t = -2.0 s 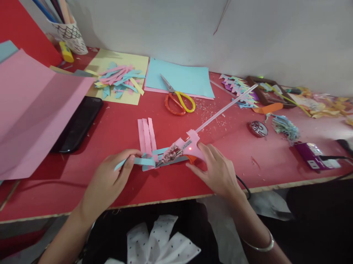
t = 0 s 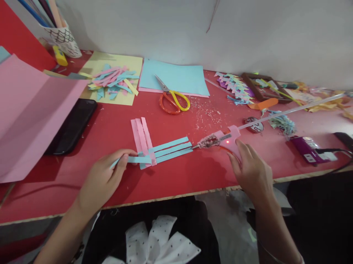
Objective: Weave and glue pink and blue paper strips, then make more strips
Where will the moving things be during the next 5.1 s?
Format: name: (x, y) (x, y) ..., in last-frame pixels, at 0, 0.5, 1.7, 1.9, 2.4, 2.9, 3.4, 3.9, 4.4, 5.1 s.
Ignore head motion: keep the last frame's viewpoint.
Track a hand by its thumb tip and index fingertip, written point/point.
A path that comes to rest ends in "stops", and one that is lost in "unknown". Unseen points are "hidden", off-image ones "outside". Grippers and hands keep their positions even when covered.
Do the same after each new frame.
pink hot glue gun: (225, 140) (223, 128) (224, 132) stops
left hand: (128, 154)/(135, 158) (133, 158)/(138, 159) (147, 169)/(152, 163) (146, 169)/(152, 164) (145, 170)/(151, 163) (144, 170)/(150, 166) (145, 171)/(151, 166) (144, 172)/(150, 167) (140, 165)/(143, 158) (139, 163)/(143, 160)
right hand: (230, 152)/(231, 141) (223, 138)/(229, 130) (195, 145)/(188, 148) (195, 146)/(188, 150) (192, 152)/(186, 153) (170, 173)/(171, 158) (191, 163)/(192, 149) (153, 187)/(155, 161) (156, 163)/(151, 145) (152, 158)/(149, 149)

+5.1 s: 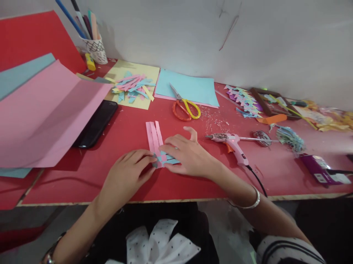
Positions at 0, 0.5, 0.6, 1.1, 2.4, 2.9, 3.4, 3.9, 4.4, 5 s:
pink hot glue gun: (232, 142) (232, 142) (232, 142) (232, 142) (236, 140) (249, 120) (213, 103) (183, 125) (179, 130) (179, 129)
woven pink and blue paper strips: (159, 154) (161, 150) (162, 149) (159, 144) (159, 144) (159, 142) (159, 140) (156, 143) stops
left hand: (153, 163)/(155, 161) (151, 161)/(151, 148) (150, 159)/(149, 146) (149, 139)/(148, 134) (169, 133)/(167, 127) (164, 130)/(161, 133) (150, 140)/(149, 146) (137, 142)/(142, 150) stops
right hand: (164, 159)/(161, 151) (165, 159)/(161, 143) (170, 151)/(166, 139) (206, 124)/(202, 131) (236, 142)/(248, 151) (250, 124)/(251, 131) (220, 113)/(216, 108) (182, 133)/(187, 124) (182, 135)/(183, 125) (186, 133)/(185, 127)

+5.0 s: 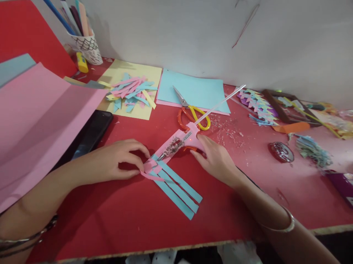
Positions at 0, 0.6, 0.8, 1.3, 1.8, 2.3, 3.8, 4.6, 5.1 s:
pink hot glue gun: (185, 140) (192, 136) (188, 141) (190, 137) (195, 134) (195, 133) (210, 123) (256, 111) (241, 129)
left hand: (138, 168)/(141, 176) (137, 167)/(140, 176) (138, 167)/(140, 176) (137, 167)/(140, 176) (137, 168)/(140, 176) (138, 167)/(140, 174) (136, 167)/(140, 176) (138, 168)/(141, 176) (146, 161)/(148, 166)
right hand: (194, 150)/(193, 142) (201, 145)/(199, 139) (197, 149)/(196, 142) (199, 146)/(198, 140) (199, 146)/(203, 135) (204, 145)/(204, 135) (218, 135)/(218, 126) (249, 125)/(256, 125) (240, 139)/(242, 139)

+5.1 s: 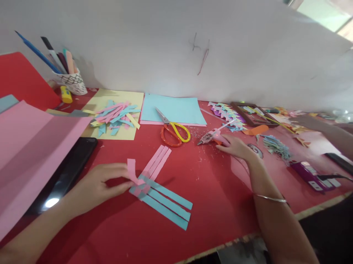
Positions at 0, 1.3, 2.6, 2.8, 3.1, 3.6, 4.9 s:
woven pink and blue paper strips: (146, 186) (151, 194) (151, 197) (150, 198) (150, 196) (151, 197) (150, 190)
left hand: (131, 179)/(134, 184) (142, 198)/(154, 171) (143, 199)/(153, 180) (143, 200)/(153, 178) (143, 200)/(153, 177) (143, 200)/(152, 176) (146, 196)/(149, 172)
right hand: (217, 145)/(219, 145) (172, 170)/(170, 172) (171, 174)/(164, 173) (155, 207)/(147, 196) (165, 185)/(166, 180) (170, 180)/(170, 179) (190, 151)/(192, 156)

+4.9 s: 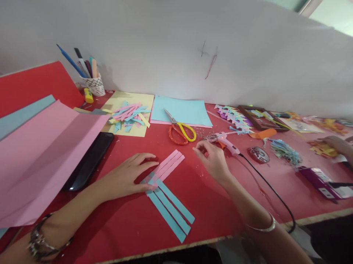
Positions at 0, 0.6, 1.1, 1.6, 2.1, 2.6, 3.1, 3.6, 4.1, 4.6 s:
woven pink and blue paper strips: (158, 182) (156, 182) (158, 182) (159, 181) (158, 179) (152, 165) (153, 149) (147, 145) (144, 138) (141, 138)
scissors with yellow and orange handles: (177, 126) (174, 124) (173, 123) (170, 108) (190, 125) (191, 143) (200, 142) (196, 146) (189, 155) (187, 160)
left hand: (154, 186)/(158, 166) (152, 187)/(151, 174) (153, 185)/(157, 164) (156, 185)/(153, 169) (154, 183)/(153, 166) (148, 168)/(144, 161) (153, 144)/(148, 149) (147, 139)/(141, 148) (140, 136)/(139, 144) (136, 134)/(135, 141)
right hand: (195, 149)/(197, 153) (179, 130)/(179, 130) (175, 131)/(178, 122) (178, 110)/(172, 103) (194, 137)/(190, 136) (192, 156)/(189, 151) (195, 154)/(198, 152) (190, 158)/(199, 160) (184, 167)/(189, 160) (185, 170)/(189, 162)

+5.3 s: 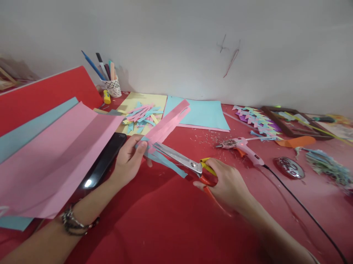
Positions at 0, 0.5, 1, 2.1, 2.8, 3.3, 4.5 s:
woven pink and blue paper strips: (153, 144) (153, 144) (155, 146) (155, 146) (154, 144) (153, 134) (155, 138)
scissors with yellow and orange handles: (199, 169) (199, 168) (200, 168) (199, 169) (211, 160) (200, 166) (200, 166)
left hand: (149, 141)/(148, 145) (151, 141)/(150, 148) (150, 144)/(152, 155) (151, 144)/(153, 155) (149, 139)/(149, 148) (149, 141)/(144, 140) (155, 141)/(150, 144)
right hand: (196, 179)/(200, 170) (196, 178)/(201, 171) (194, 180)/(200, 171) (194, 184)/(201, 179) (202, 167)/(222, 173) (193, 178)/(203, 172) (194, 177)/(200, 164)

